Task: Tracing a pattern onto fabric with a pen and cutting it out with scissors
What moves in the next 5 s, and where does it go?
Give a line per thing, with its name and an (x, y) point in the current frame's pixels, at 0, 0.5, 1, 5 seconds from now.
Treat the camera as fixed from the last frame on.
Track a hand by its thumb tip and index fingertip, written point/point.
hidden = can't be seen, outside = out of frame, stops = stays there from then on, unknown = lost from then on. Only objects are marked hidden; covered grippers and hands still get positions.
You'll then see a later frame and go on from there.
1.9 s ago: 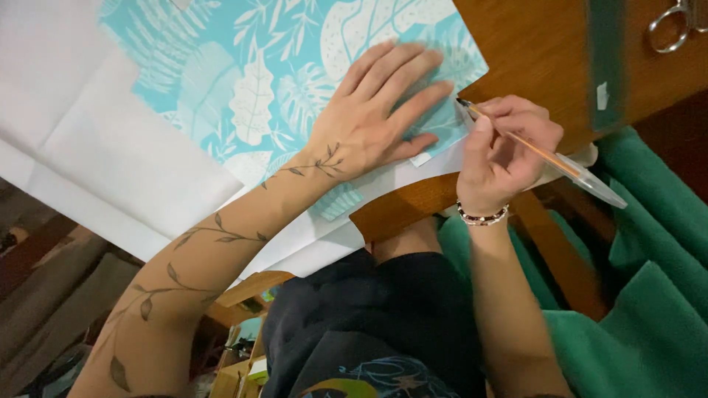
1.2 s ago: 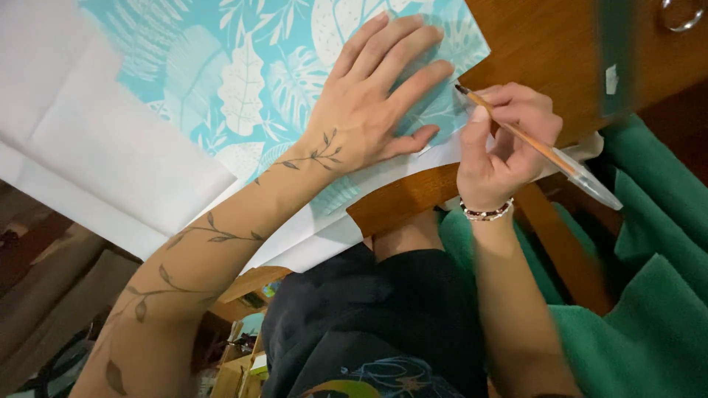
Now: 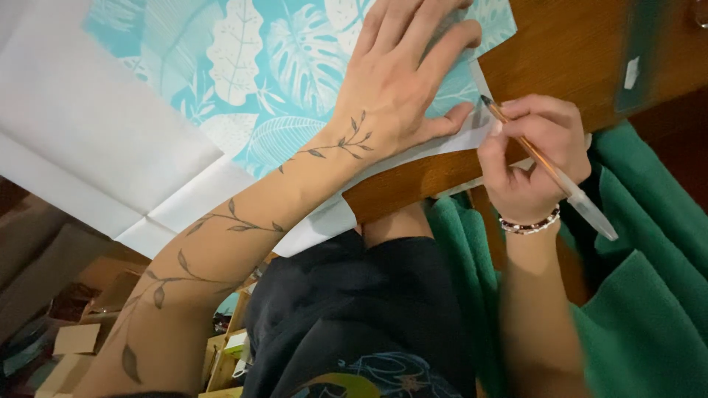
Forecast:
orange and clear ballpoint pen: (549, 167) (552, 187) (538, 185) (494, 196)
left hand: (468, 93)/(465, 38) (470, 97)/(464, 41) (487, 103)/(468, 40) (370, 135)/(399, 85)
right hand: (504, 118)/(508, 122) (508, 136)/(515, 143) (497, 137)/(504, 141) (436, 156)/(448, 159)

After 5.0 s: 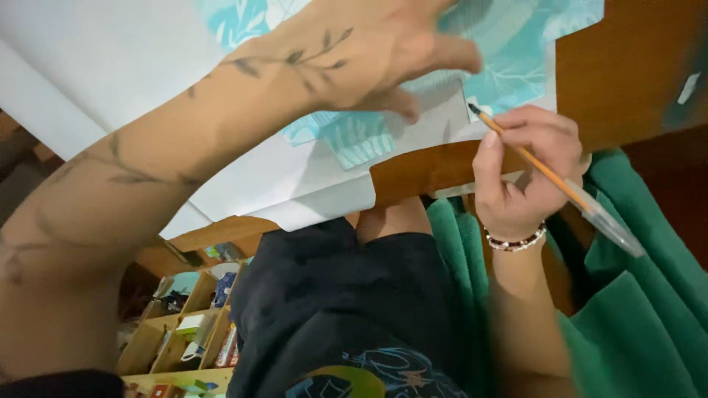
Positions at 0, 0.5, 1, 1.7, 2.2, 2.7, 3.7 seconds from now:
orange and clear ballpoint pen: (555, 179) (531, 138) (505, 145) (436, 159) (466, 178) (437, 168) (437, 204)
right hand: (498, 129)/(510, 135) (478, 95)/(501, 101) (460, 98)/(477, 104) (394, 119)/(405, 118) (414, 130)/(432, 134) (392, 129)/(404, 130) (401, 164)/(411, 166)

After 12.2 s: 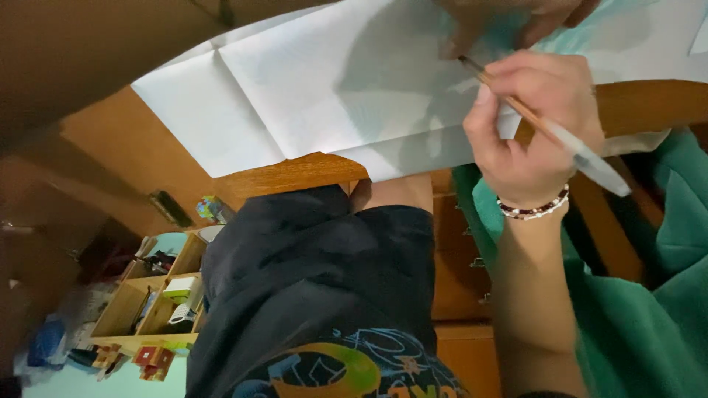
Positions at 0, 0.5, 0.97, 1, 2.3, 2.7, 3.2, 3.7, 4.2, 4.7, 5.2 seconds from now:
orange and clear ballpoint pen: (544, 125) (602, 156) (698, 160) (699, 155) outside hidden hidden hidden hidden hidden hidden
right hand: (488, 82)/(491, 85) (544, 116)/(572, 117) (701, 154)/(684, 141) (701, 148)/(681, 133) outside unknown

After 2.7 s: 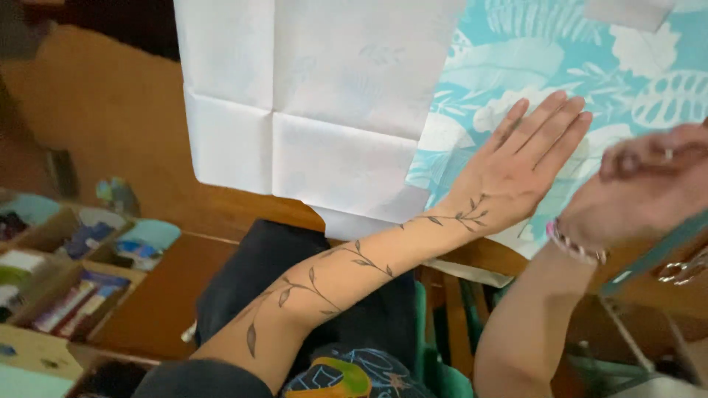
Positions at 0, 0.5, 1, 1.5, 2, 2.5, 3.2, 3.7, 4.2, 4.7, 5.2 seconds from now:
orange and clear ballpoint pen: (669, 155) (679, 99) (666, 58) (575, 6) outside outside outside (571, 22) (565, 23) (564, 24) (554, 34)
left hand: (540, 148)/(586, 117) (548, 141)/(538, 68) (538, 119)/(525, 42) (535, 144)/(513, 48) (535, 149)/(519, 29) (543, 145)/(520, 27) (544, 156)/(510, 32) (527, 157)/(504, 50) (529, 152)/(500, 47) (524, 149)/(499, 41) (521, 144)/(506, 85)
right hand: (706, 166)/(656, 148) (677, 94)/(649, 79) (649, 64)/(637, 37) outside outside outside outside/(695, 13) (514, 4)/(521, 6) (507, 4)/(510, 11) (502, 9)/(508, 15) (498, 14)/(500, 18)

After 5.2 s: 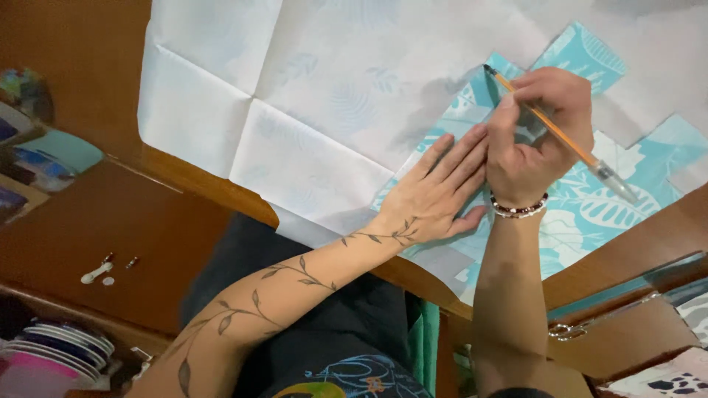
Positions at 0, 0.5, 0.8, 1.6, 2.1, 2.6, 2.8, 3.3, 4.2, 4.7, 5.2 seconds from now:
orange and clear ballpoint pen: (560, 134) (539, 145) (523, 157) (486, 186) (472, 197) (464, 202) (451, 212) (432, 230) (414, 246) (450, 246) (617, 324)
left hand: (489, 206)/(496, 147) (484, 204)/(486, 162) (484, 208)/(480, 164) (484, 198)/(492, 156) (489, 192)/(504, 144) (484, 190)/(500, 144) (479, 172)/(510, 141) (442, 150)/(519, 150) (444, 149)/(493, 141) (467, 150)/(507, 139) (358, 133)/(361, 124)
right hand: (519, 91)/(519, 96) (501, 109)/(497, 114) (484, 121)/(480, 128) (453, 147)/(450, 151) (438, 159)/(437, 162) (437, 166)/(429, 169) (411, 182)/(423, 178) (407, 195)/(403, 197) (388, 215)/(385, 218) (399, 222)/(398, 221) (581, 280)/(577, 286)

